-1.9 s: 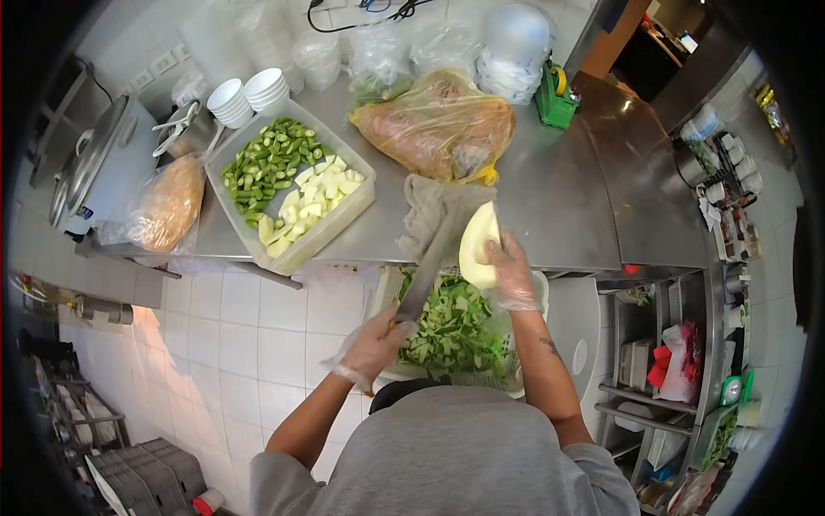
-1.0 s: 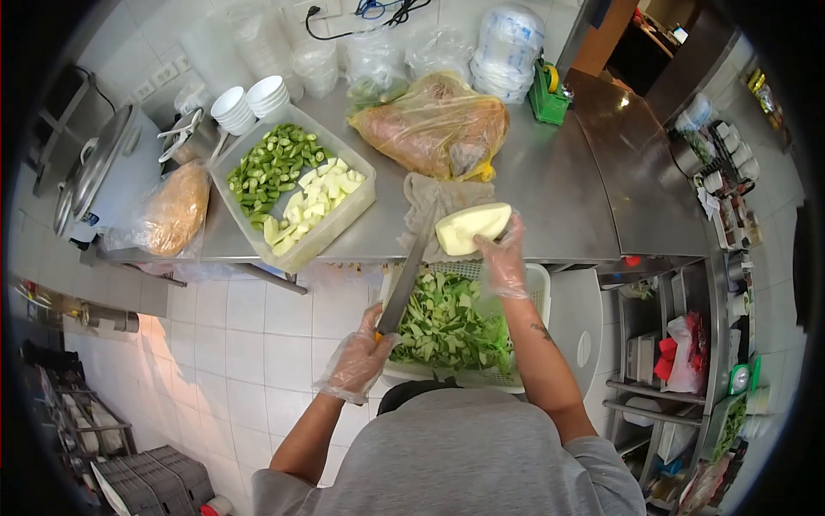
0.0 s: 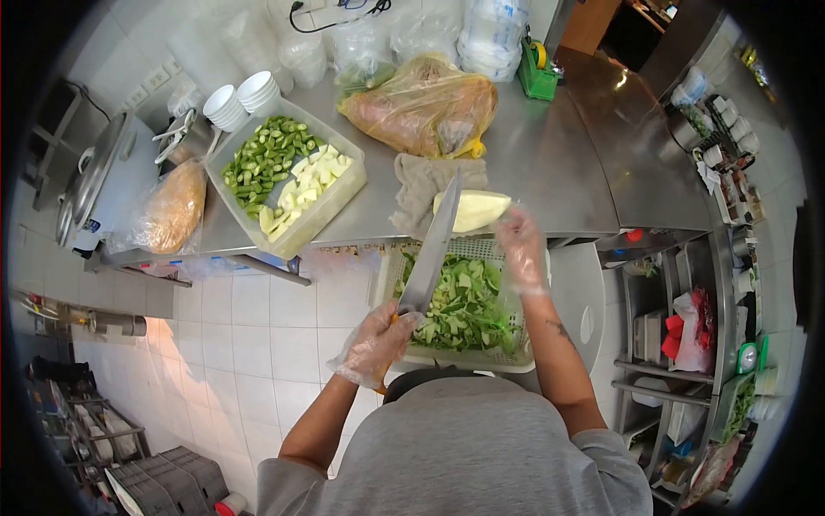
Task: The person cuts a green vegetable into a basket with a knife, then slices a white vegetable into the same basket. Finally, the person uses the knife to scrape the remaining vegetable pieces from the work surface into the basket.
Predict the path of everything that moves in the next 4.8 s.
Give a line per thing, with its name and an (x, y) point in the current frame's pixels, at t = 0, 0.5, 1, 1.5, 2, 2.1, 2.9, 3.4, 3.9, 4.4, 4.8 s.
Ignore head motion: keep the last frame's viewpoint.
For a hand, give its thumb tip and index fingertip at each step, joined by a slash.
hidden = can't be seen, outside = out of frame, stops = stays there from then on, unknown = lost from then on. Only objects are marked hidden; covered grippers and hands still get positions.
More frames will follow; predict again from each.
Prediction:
large knife with orange handle: (424, 273) (411, 276) (420, 278) (425, 273) (414, 235) (413, 237) (420, 235) (433, 216) (428, 238) (426, 235) (431, 227)
peeled white vegetable: (473, 210) (461, 210) (460, 205) (462, 213) (463, 221) stops
left hand: (417, 321)/(414, 308) (413, 322)/(410, 313) (420, 322)/(418, 313) (424, 320)/(423, 313) (395, 273)/(392, 261) (390, 273)/(389, 263) (386, 287)/(384, 279) (417, 243)/(416, 238) (406, 276)/(404, 271) (401, 278)/(400, 273) (410, 263)/(409, 258)
right hand: (494, 223)/(500, 216) (476, 193)/(475, 189) (459, 212)/(469, 215) (468, 214)/(470, 201) (475, 210)/(484, 202) stops

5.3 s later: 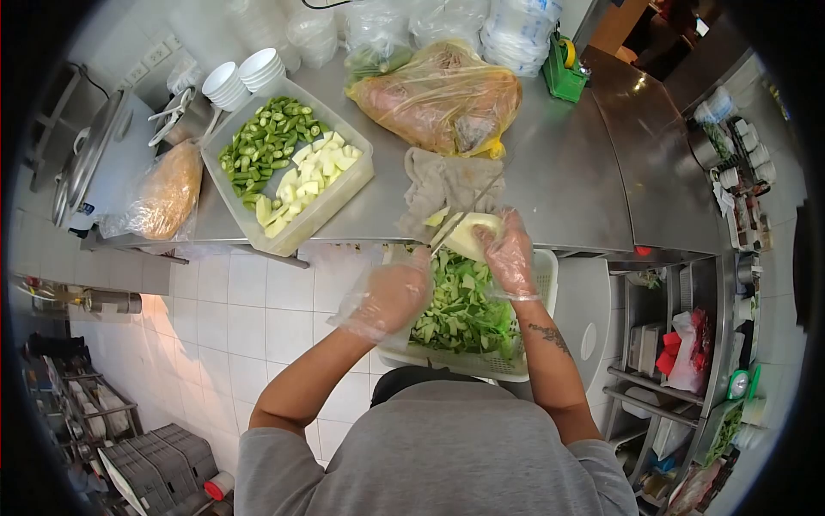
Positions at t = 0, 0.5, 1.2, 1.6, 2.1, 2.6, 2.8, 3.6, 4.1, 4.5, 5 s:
large knife with orange handle: (441, 239) (445, 236) (442, 210) (447, 199) (450, 230) (456, 228) (460, 218) (453, 232) (462, 223) stops
peeled white vegetable: (469, 235) (470, 233) (474, 224) (487, 248) (480, 227) (481, 227) (479, 230) (478, 231) (480, 232) (484, 220) (485, 223)
left hand: (421, 273)/(417, 262) (420, 271)/(417, 263) (428, 234)/(430, 192) (439, 225)/(440, 187) (435, 266)/(432, 253) (437, 261)/(436, 252) (450, 245)/(446, 236) (438, 258)/(434, 243) (450, 247)/(443, 232) (445, 242)/(436, 225) (444, 250)/(437, 239)
right hand: (481, 227)/(501, 213) (481, 225)/(499, 216) (483, 215)/(500, 200) (493, 236)/(505, 220) (493, 220)/(508, 204) (493, 219)/(504, 202) (491, 221)/(503, 205) (491, 220)/(506, 211) (490, 221)/(505, 211) (502, 223)/(512, 206) (499, 226)/(507, 207)

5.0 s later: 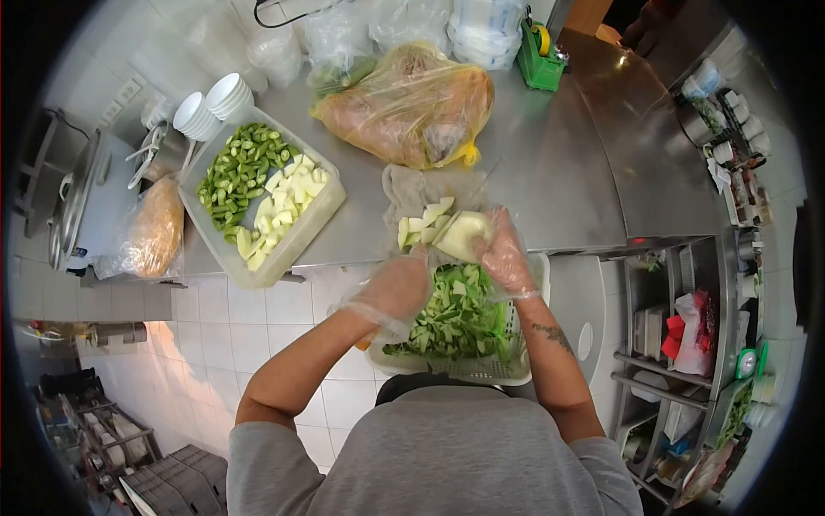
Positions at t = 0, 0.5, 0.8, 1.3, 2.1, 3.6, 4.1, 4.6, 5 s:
large knife with orange handle: (433, 243) (436, 241) (420, 254) (440, 237) (356, 226) (356, 226) (356, 226) (392, 214) (430, 254)
peeled white vegetable: (464, 236) (467, 235) (481, 224) (499, 221) (499, 221) (499, 221) (499, 221) (489, 223) (460, 229)
bunch of white vegetable slices: (423, 224) (423, 224) (423, 224) (454, 240) (467, 239) (294, 182) hidden hidden hidden
left hand: (420, 272)/(413, 259) (429, 259)/(419, 250) (406, 265)/(407, 239) (424, 266)/(425, 229) (441, 235)/(436, 207) (253, 163)/(250, 166) (272, 173)/(266, 174) (366, 237)/(362, 215) (414, 281)/(402, 265)
right hand: (478, 239)/(486, 217) (476, 236)/(488, 215) (491, 215)/(508, 195) (482, 190)/(450, 189) (490, 223)/(463, 210) (422, 236)/(420, 224) (306, 193)/(300, 168) (505, 217)/(522, 208) (474, 230)/(491, 205)

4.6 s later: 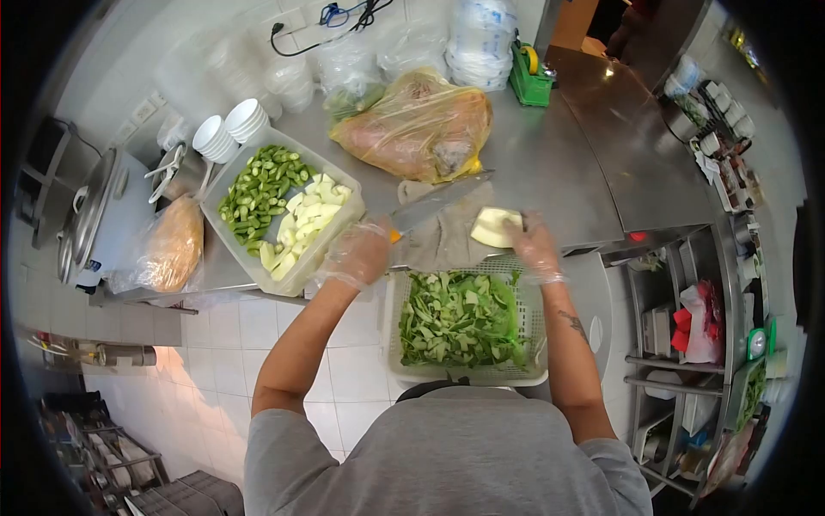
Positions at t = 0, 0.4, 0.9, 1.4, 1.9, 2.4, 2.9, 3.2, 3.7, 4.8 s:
large knife with orange handle: (415, 213) (455, 233) (450, 279) (440, 269) (459, 255) (455, 260) (451, 259) (449, 254) (446, 249) (448, 264)
peeled white vegetable: (496, 227) (472, 231) (479, 243) (470, 243) stops
left hand: (386, 244)/(382, 225) (436, 275)/(423, 264) (419, 317)/(410, 311) (442, 300)/(438, 285) (444, 306)/(439, 280) (442, 302)/(440, 283) (441, 306)/(439, 294) (443, 302)/(439, 296) (440, 292)/(434, 280) (440, 300)/(434, 289)
right hand: (511, 220)/(525, 211) (485, 230)/(498, 208) (490, 237)/(503, 218) (480, 238)/(495, 220) stops

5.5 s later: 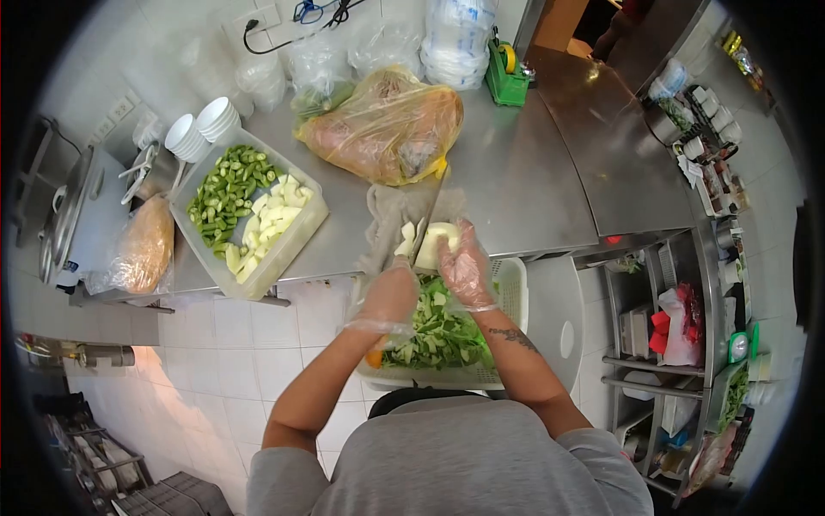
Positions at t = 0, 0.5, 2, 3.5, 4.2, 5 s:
large knife with orange handle: (416, 245) (413, 259) (416, 257) (419, 254) (389, 220) (392, 221)
peeled white vegetable: (437, 245) (436, 244) (438, 243) (438, 244) (453, 233) (446, 240)
bunch of white vegetable slices: (406, 239) (406, 239) (406, 239) (406, 239) (406, 239) (458, 219)
left hand: (406, 281)/(399, 272) (405, 295)/(396, 282) (408, 287)/(398, 276) (407, 287)/(403, 277) (375, 244)/(366, 229) (382, 249)/(369, 235)
right hand: (442, 238)/(461, 221) (443, 238)/(457, 222) (448, 233)/(464, 221) (443, 234)/(455, 220) (466, 216)/(482, 206) (445, 217)/(446, 202)

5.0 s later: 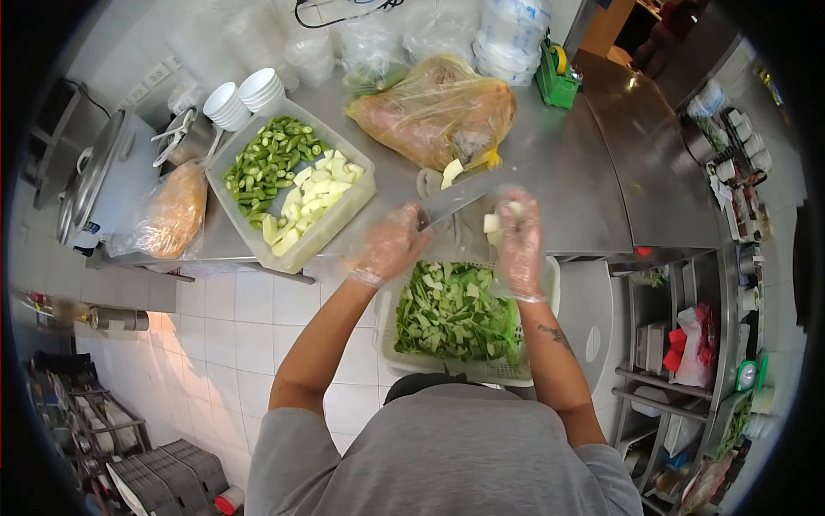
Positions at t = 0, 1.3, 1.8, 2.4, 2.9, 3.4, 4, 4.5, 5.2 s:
large knife with orange handle: (441, 206) (427, 223) (427, 223) (427, 223) (427, 223) (427, 223) (427, 223) (438, 219) (443, 246)
left hand: (432, 233)/(419, 218) (276, 219)/(276, 220) (440, 297)/(436, 282) (319, 229)/(324, 217) (284, 222)/(284, 221) (241, 177)/(241, 177) (280, 220)/(278, 215) (398, 230)/(397, 226) (437, 283)/(431, 268)
right hand: (502, 208)/(503, 193) (454, 289)/(458, 287) (456, 299)/(453, 303) (468, 339)/(475, 329) (375, 207)/(385, 204) (377, 183)/(379, 179) (328, 146)/(333, 139) (527, 234)/(530, 230) (496, 231)/(506, 208)

